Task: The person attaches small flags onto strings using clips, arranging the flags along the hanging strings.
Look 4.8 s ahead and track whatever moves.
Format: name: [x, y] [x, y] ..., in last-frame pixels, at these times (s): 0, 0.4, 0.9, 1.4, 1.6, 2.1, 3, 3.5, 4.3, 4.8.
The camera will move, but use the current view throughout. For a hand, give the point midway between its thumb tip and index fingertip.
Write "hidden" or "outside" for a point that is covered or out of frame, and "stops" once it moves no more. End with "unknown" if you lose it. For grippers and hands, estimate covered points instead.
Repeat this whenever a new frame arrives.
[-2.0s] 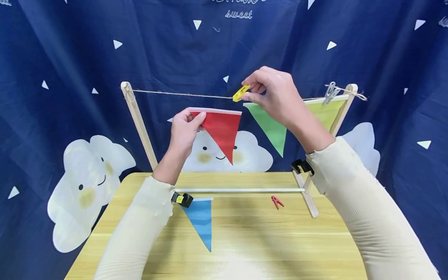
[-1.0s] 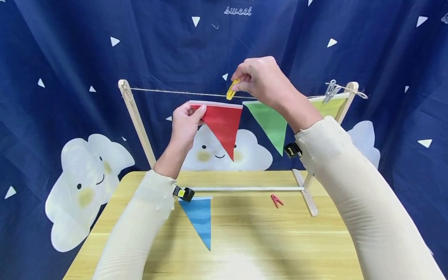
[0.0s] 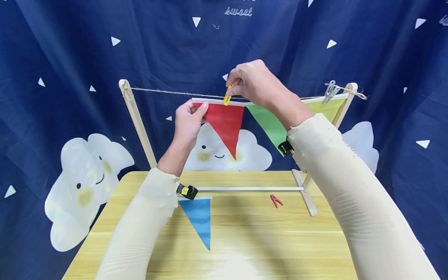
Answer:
left hand: [206, 102] [205, 102] [204, 101] [204, 102] [204, 102] [204, 102] [199, 109] [197, 118] [206, 139] [208, 152]
right hand: [226, 89] [225, 91] [223, 93] [222, 92] [222, 93] [222, 93] [233, 90] [241, 101] [253, 130] [260, 155]

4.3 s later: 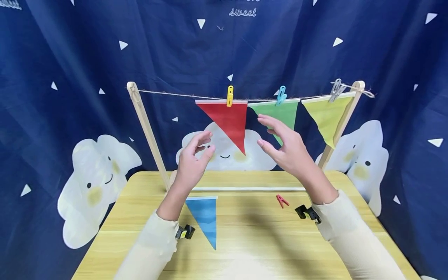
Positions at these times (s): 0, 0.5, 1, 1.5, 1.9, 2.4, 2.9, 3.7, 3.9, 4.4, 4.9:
left hand: [211, 139] [213, 151] [212, 164] [216, 180] [214, 188] [209, 192] [202, 196] [193, 198] [191, 199] stops
right hand: [257, 130] [265, 155] [271, 172] [274, 186] [275, 194] [277, 198] [279, 201] [280, 203] stops

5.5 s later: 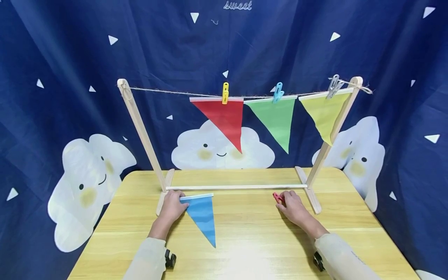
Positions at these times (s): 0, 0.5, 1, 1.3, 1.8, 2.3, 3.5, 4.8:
blue triangular flag: [202, 215] [203, 215] [202, 215] [202, 215] [203, 215] [202, 213] [200, 204] [198, 188]
red clip: [278, 198] [278, 198] [278, 199] [278, 199] [276, 199] [272, 197] [263, 182] [252, 172]
left hand: [184, 203] [185, 204] [186, 203] [186, 202] [186, 201] [187, 198] [186, 190] [184, 178]
right hand: [278, 203] [278, 203] [278, 204] [278, 204] [277, 203] [272, 200] [265, 185] [252, 175]

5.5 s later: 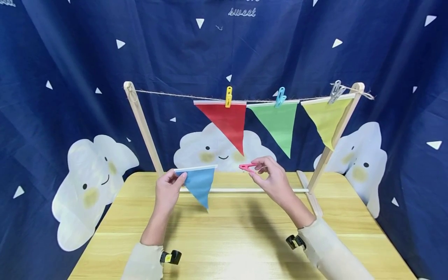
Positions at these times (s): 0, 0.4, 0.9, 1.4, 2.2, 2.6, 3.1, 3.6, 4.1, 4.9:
blue triangular flag: [199, 184] [198, 178] [194, 172] [189, 165] [184, 155] [182, 144] [178, 140] [175, 130] [173, 126] [174, 121]
red clip: [248, 167] [244, 163] [241, 153] [235, 147] [226, 135] [223, 128] [214, 115] [203, 101] [190, 93] [183, 90]
left hand: [183, 175] [181, 170] [176, 162] [168, 155] [163, 140] [159, 131] [154, 124] [151, 111] [150, 106] [151, 102]
right hand: [250, 170] [246, 164] [244, 154] [237, 148] [229, 136] [225, 129] [215, 116] [203, 102] [188, 93] [181, 87]

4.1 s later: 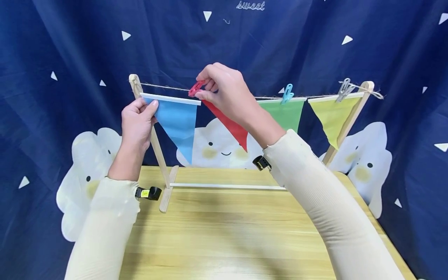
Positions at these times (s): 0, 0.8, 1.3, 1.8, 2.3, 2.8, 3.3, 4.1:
red clip: [197, 88] [189, 85] [185, 81] [182, 82] [181, 85] [179, 88] stops
right hand: [195, 88] [188, 82] [181, 75] [177, 76] [174, 78] [173, 81] stops

